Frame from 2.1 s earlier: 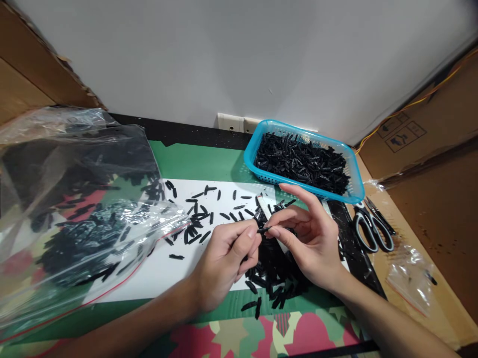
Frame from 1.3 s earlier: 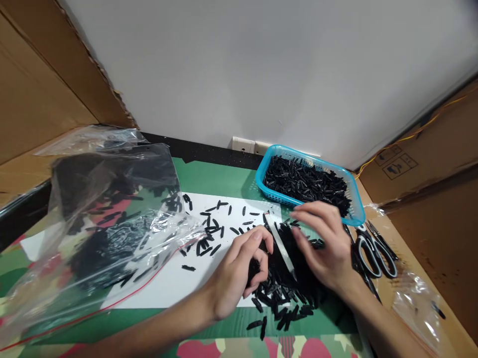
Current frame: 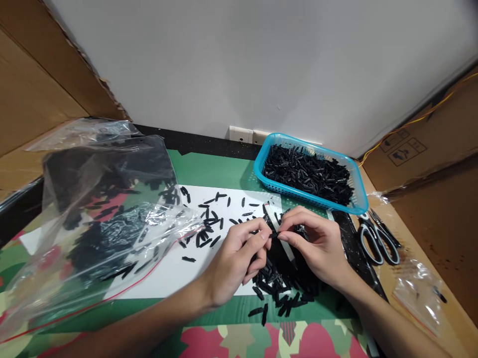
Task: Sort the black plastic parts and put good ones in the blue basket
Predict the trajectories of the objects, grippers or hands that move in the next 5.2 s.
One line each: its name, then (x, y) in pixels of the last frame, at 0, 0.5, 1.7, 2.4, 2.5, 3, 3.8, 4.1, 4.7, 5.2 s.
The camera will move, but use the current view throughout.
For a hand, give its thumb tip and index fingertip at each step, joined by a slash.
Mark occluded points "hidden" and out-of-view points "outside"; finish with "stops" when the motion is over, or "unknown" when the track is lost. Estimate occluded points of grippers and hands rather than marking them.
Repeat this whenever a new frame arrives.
small black plastic part: hidden hidden hidden hidden hidden (272, 235) (305, 210) (273, 235) stops
left hand: (273, 226)/(267, 249) (272, 226)/(265, 245) (266, 221)/(262, 247) (260, 216)/(269, 237) (261, 217)/(269, 238) (270, 226)/(265, 245) (266, 223)/(262, 247) (271, 227)/(267, 248) (269, 225)/(262, 252) (268, 224)/(259, 255)
right hand: (279, 233)/(280, 236) (278, 236)/(277, 235) (323, 191)/(320, 178) (265, 262)/(258, 262) (262, 260)/(259, 264) (287, 236)/(279, 244) (311, 213)/(309, 216) (286, 235)/(280, 242) (284, 232)/(279, 234) (283, 233)/(278, 237)

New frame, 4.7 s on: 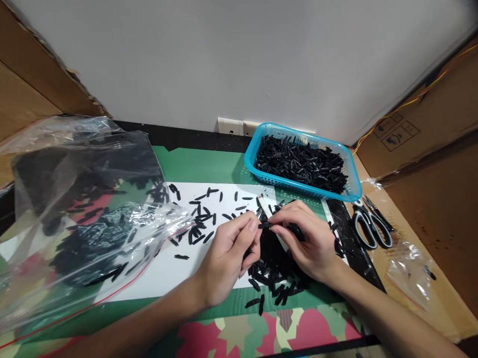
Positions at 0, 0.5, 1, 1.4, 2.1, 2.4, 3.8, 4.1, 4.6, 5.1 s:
left hand: (260, 219)/(254, 247) (259, 218)/(251, 250) (259, 217)/(252, 248) (259, 216)/(254, 247) (248, 204)/(261, 226) (256, 212)/(268, 224) (265, 217)/(260, 234) (261, 216)/(258, 236) stops
right hand: (275, 225)/(270, 227) (274, 226)/(269, 230) (274, 227)/(269, 231) (276, 227)/(272, 232) (299, 196)/(295, 191) (255, 254)/(250, 258) (274, 225)/(272, 226) (272, 225)/(270, 227) (273, 224)/(269, 226) (276, 222)/(271, 221)

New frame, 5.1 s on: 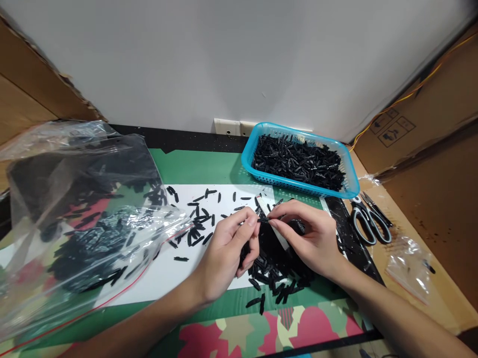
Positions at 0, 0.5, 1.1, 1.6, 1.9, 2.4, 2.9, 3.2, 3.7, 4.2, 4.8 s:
handful of black plastic parts: (244, 253) (248, 257) (245, 258) (242, 251) (245, 255) (243, 263) (244, 256) (243, 259) (242, 264) (246, 266) (250, 268)
small black plastic part: hidden hidden hidden hidden hidden (266, 222) (263, 223) (261, 228) (261, 232) (263, 236) (266, 231)
left hand: (258, 215)/(255, 237) (262, 224)/(256, 246) (259, 222)/(255, 245) (250, 209)/(259, 223) (255, 214)/(260, 225) (263, 223)/(260, 242) (258, 218)/(253, 242) (257, 219)/(250, 248) (261, 223)/(251, 252) (263, 227)/(251, 254) (263, 230)/(262, 256)
right hand: (274, 222)/(269, 221) (277, 223)/(272, 227) (281, 226)/(267, 229) (256, 248)/(248, 244) (253, 247)/(250, 250) (272, 213)/(273, 224) (271, 225)/(264, 225) (270, 230)/(264, 235) (271, 234)/(262, 237) (267, 244)/(264, 245) (272, 234)/(275, 250)

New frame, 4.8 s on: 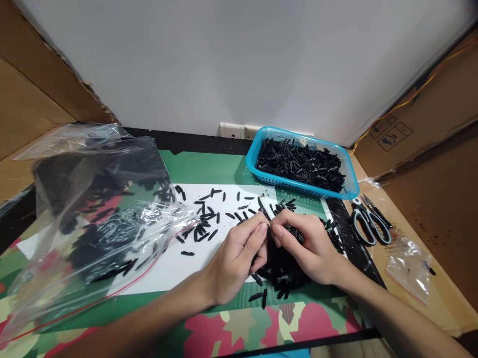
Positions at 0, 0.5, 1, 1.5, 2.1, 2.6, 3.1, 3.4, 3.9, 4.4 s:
left hand: (267, 224)/(265, 250) (273, 225)/(264, 249) (270, 229)/(260, 249) (270, 218)/(265, 242) (266, 227)/(261, 245) (265, 235)/(258, 248) (262, 235)/(262, 248) (267, 224)/(259, 247) (267, 221)/(257, 244) (267, 231)/(260, 249)
right hand: (275, 228)/(278, 244) (273, 227)/(276, 246) (272, 235)/(273, 251) (269, 225)/(271, 240) (270, 227)/(269, 245) (269, 237)/(285, 246) (269, 234)/(274, 248) (266, 230)/(276, 245) (270, 224)/(273, 240) (272, 230)/(275, 249)

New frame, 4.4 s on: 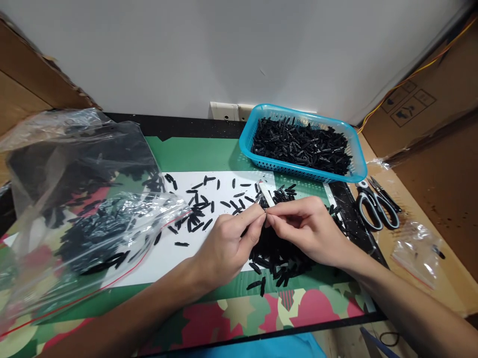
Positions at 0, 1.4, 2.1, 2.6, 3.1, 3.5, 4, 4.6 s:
small black plastic part: (266, 214) (261, 222) (262, 228) (261, 224) (261, 228) (263, 229) (260, 226) hidden
left hand: (261, 221)/(254, 240) (266, 208)/(259, 233) (271, 213)/(264, 236) (266, 211)/(259, 236) (267, 212)/(260, 237) (268, 215)/(262, 237) (263, 211)/(264, 235) (257, 203)/(254, 226)
right hand: (266, 220)/(270, 240) (276, 217)/(262, 222) (276, 219)/(269, 230) (273, 218)/(276, 227) (274, 221)/(270, 227) (276, 221)/(267, 230) (275, 222)/(274, 232) (266, 232)/(265, 225)

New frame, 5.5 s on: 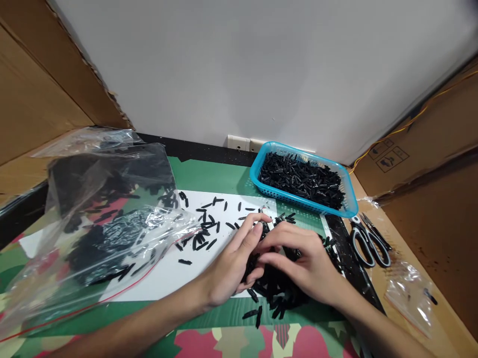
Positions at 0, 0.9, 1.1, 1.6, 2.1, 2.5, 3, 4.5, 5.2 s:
handful of black plastic parts: (251, 263) (247, 263) (248, 264) (248, 261) (247, 261) (248, 262) hidden (249, 267) (251, 273)
small black plastic part: hidden (270, 235) (271, 233) (269, 235) (267, 235) (270, 234) (270, 244) (273, 256) (274, 258)
left hand: (262, 221)/(270, 223) (266, 228)/(262, 251) (268, 229)/(262, 250) (268, 228)/(262, 257) (264, 227)/(261, 255) (269, 228)/(261, 256) (273, 235)/(258, 264) (266, 260)/(256, 276) (263, 263)/(263, 279)
right hand: (262, 256)/(258, 254) (279, 235)/(275, 237) (278, 235)/(274, 234) (277, 237)/(273, 238) (276, 238)/(272, 237) (278, 237)/(273, 230) (285, 246)/(272, 249) (277, 255)/(280, 259) (277, 259)/(276, 261)

